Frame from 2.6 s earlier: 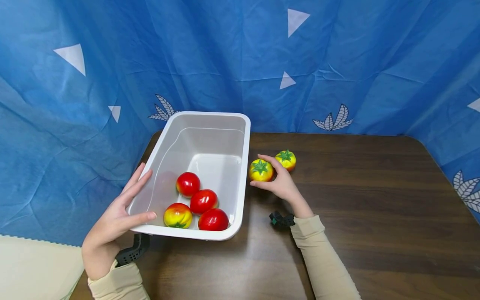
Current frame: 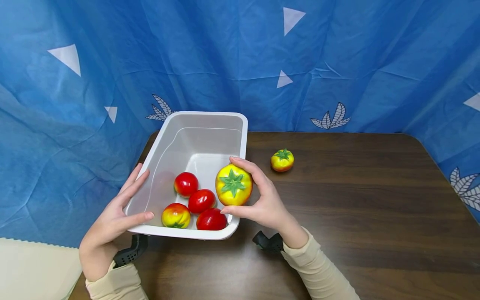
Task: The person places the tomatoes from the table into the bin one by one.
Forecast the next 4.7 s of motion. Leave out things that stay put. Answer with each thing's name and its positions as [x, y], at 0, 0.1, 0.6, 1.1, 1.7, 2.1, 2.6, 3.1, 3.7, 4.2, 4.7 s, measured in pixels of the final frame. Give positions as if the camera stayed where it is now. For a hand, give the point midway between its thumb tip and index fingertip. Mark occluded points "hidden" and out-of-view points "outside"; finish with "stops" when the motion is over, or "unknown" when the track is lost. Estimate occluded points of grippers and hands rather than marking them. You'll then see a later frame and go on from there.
yellow and red tomato: [233, 185] [232, 186] [226, 175] [197, 161] stops
right hand: [227, 186] [225, 187] [226, 187] [237, 175] [268, 155] [279, 150] [286, 150] [285, 154] stops

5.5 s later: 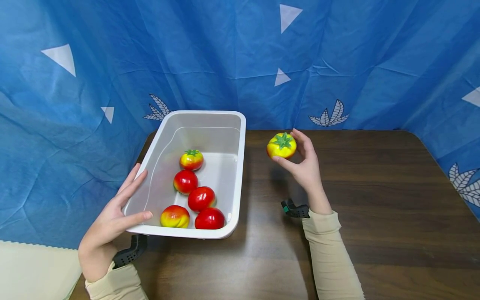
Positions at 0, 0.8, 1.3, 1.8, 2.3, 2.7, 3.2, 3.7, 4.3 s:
yellow and red tomato: [281, 147] [280, 147] [274, 151] [262, 158] [243, 167] [229, 177] [218, 196] [216, 169] [216, 169]
right hand: [286, 144] [285, 145] [279, 149] [265, 157] [245, 168] [230, 178] [218, 186] [217, 192] [216, 195]

